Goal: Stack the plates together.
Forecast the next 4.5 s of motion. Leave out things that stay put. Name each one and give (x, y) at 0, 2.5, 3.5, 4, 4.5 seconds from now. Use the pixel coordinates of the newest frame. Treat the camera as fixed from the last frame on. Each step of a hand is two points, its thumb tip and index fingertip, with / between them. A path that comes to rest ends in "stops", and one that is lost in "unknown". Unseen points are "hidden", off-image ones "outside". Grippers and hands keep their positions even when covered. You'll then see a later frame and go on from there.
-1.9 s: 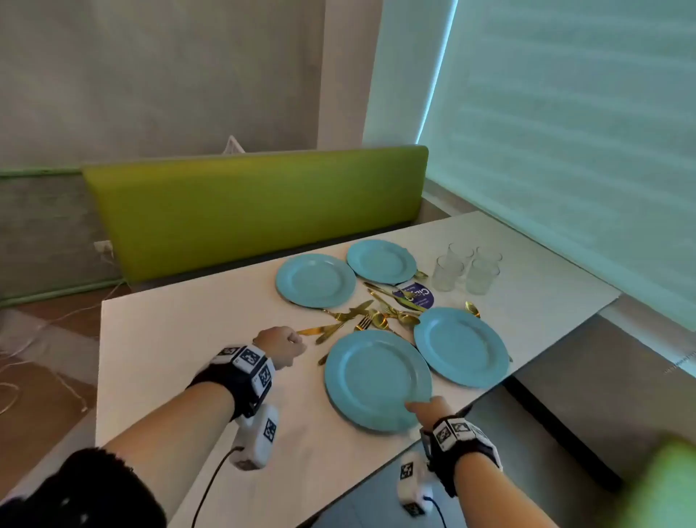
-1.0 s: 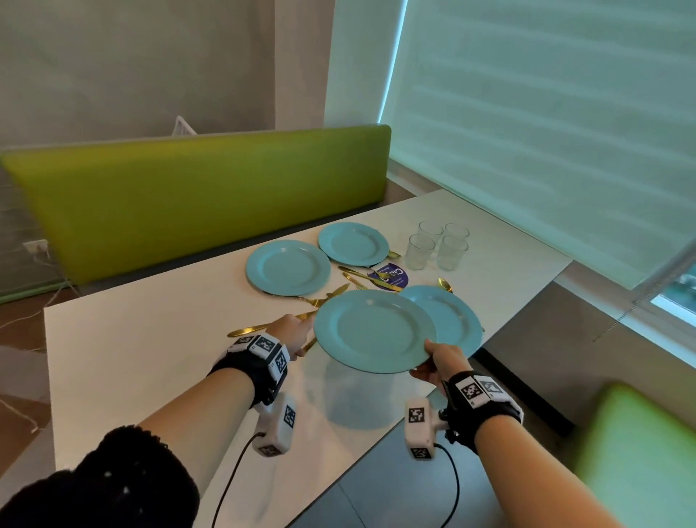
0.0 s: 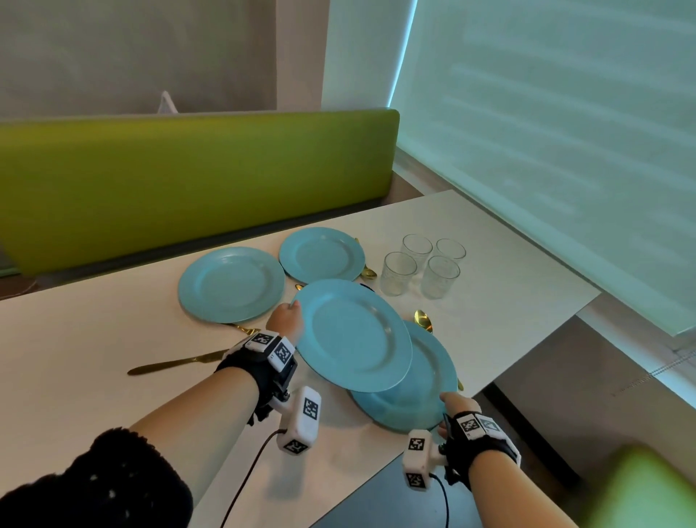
light blue plate: (352, 334) (304, 285) (269, 266) (259, 265) (249, 263)
left hand: (293, 303)/(294, 314) (197, 292)/(201, 306) (193, 267)/(206, 270) (183, 248)/(207, 263) (174, 253)/(195, 265)
right hand: (440, 400)/(438, 407) (347, 265)/(341, 266) (318, 245)/(313, 254) (327, 246)/(325, 253) (346, 274)/(348, 279)

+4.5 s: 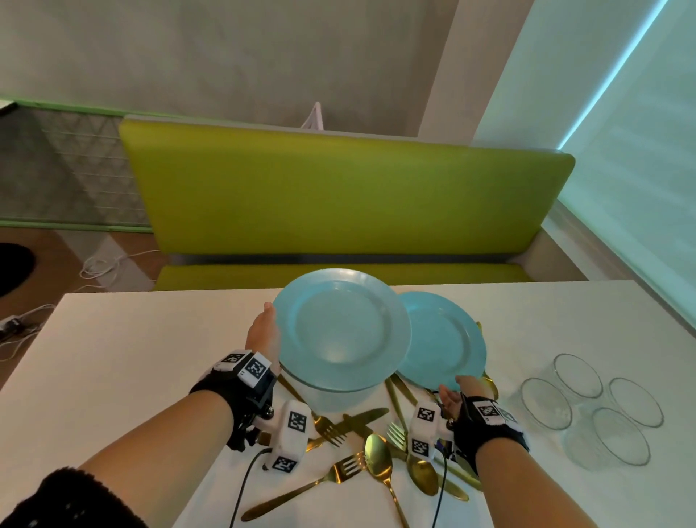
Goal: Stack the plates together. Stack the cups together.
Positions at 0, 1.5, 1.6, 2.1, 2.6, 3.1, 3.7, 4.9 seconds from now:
light blue plate: (341, 329) (229, 389) (209, 396) (169, 411) (160, 383) (153, 359) (152, 353) (149, 340)
left hand: (266, 304)/(285, 318) (95, 369)/(114, 376) (72, 380)/(89, 387) (33, 397)/(45, 411) (34, 359)/(37, 380) (26, 342)/(26, 358) (29, 328)/(23, 345) (418, 366)/(413, 353)
right hand: (457, 380)/(455, 381) (272, 402)/(258, 412) (242, 402)/(240, 411) (184, 402)/(190, 416) (166, 371)/(166, 391) (131, 336)/(186, 353) (126, 324)/(194, 342) (515, 435)/(562, 434)

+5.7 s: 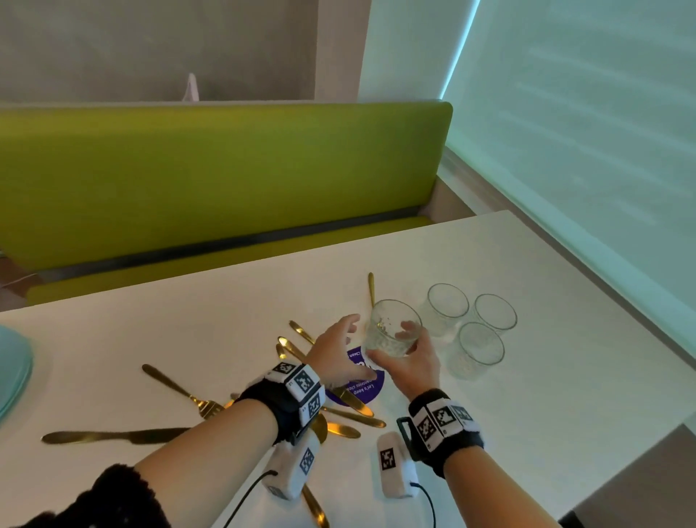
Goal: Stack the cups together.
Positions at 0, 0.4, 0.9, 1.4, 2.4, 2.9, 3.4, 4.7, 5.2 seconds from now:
clear drinking glass: (391, 330) (390, 335) (377, 321) (337, 331) outside outside outside outside outside
clear drinking glass: (475, 351) (475, 351) (476, 350) (480, 353) outside outside outside outside outside
left hand: (379, 375)/(361, 317) (404, 371)/(374, 328) (400, 355)/(371, 323) (361, 365)/(333, 327) outside outside outside outside (100, 407)/(102, 365)
right hand: (369, 352)/(398, 325) (407, 372)/(425, 353) (451, 364)/(495, 352) (453, 366)/(490, 355) outside/(10, 516) outside outside outside/(14, 441) (246, 432)/(287, 396)

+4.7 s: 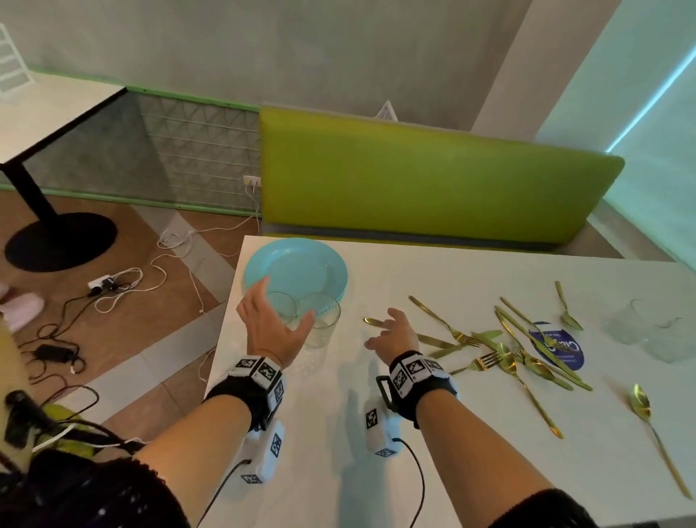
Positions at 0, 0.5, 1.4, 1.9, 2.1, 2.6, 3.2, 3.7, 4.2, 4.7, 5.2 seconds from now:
clear drinking glass: (632, 322) (632, 322) (632, 322) (625, 320) (622, 314) (610, 316) (590, 307) (581, 307) (574, 306) (494, 332) (344, 367)
clear drinking glass: (673, 340) (673, 340) (673, 340) (673, 340) (673, 340) (673, 340) (673, 340) (676, 345) (692, 333) (572, 356) (406, 372)
left hand: (314, 310)/(271, 282) (477, 297)/(472, 276) (565, 293)/(554, 281) (561, 298)/(549, 285) (578, 308)/(561, 289) (632, 335)/(603, 303) (609, 324)/(577, 300) (601, 323)/(568, 297) (593, 326)/(559, 296) (515, 362)/(478, 315) (364, 401)/(328, 350)
right hand: (367, 342)/(388, 310) (528, 348)/(545, 338) (617, 325)/(653, 334) (609, 322)/(636, 325) (607, 317)/(631, 317) (602, 325)/(605, 319) (666, 355)/(695, 365) (655, 344)/outside (668, 334)/outside (547, 366)/(579, 352) (388, 398)/(416, 364)

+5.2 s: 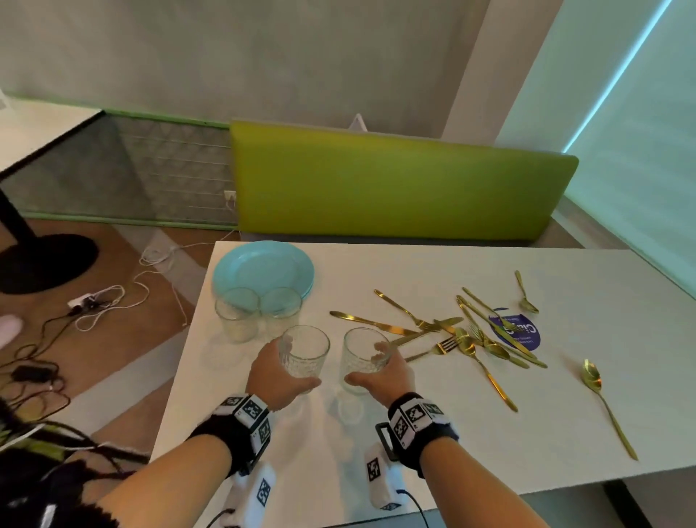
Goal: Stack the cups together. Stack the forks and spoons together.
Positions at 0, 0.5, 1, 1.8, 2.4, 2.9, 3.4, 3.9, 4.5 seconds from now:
clear drinking glass: (303, 353) (244, 361) (235, 357) (232, 354) (232, 350) (231, 342) stops
clear drinking glass: (363, 355) (303, 361) (295, 355) (285, 353) (282, 348) (283, 347) (278, 342) (272, 338) (272, 338)
left hand: (321, 381)/(289, 338) (264, 386)/(226, 350) (252, 383)/(218, 348) (247, 381)/(216, 345) (250, 368)/(231, 361) (264, 376)/(193, 322) (330, 292)/(296, 260) (408, 300)/(412, 286) (397, 302)/(401, 308)
right hand: (345, 378)/(374, 347) (288, 387)/(317, 349) (281, 382)/(310, 345) (272, 381)/(298, 343) (267, 377)/(296, 336) (277, 378)/(308, 336) (361, 346)/(380, 317) (481, 335)/(487, 332) (448, 342)/(456, 342)

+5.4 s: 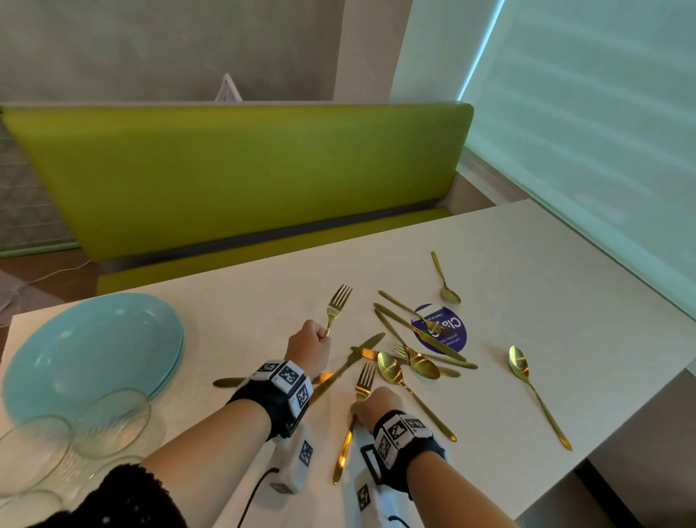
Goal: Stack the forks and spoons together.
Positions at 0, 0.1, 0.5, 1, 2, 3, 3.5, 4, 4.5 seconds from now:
gold fork: (329, 321) (329, 323) (352, 346) (371, 342) (351, 319) (360, 319) (356, 322) (350, 314) (327, 307)
gold fork: (353, 421) (357, 419) (366, 357) (368, 361) (352, 321) (360, 321) (357, 324) (350, 315) (327, 308)
gold fork: (430, 357) (430, 357) (430, 357) (430, 357) (424, 358) (415, 322) (359, 324) (351, 314) (327, 307)
left hand: (327, 335)/(326, 335) (327, 340)/(328, 338) (350, 356)/(358, 352) (371, 356)/(380, 353) (347, 328)/(356, 328) (355, 331)/(364, 331) (357, 330)/(365, 334) (344, 320)/(352, 321) (321, 316)/(331, 317)
right hand: (355, 408)/(362, 412) (356, 403)/(361, 413) (366, 337)/(368, 351) (371, 343)/(374, 354) (434, 353)/(430, 352) (419, 322)/(415, 328) (360, 323)/(365, 335) (360, 308)/(362, 322) (413, 312)/(415, 319)

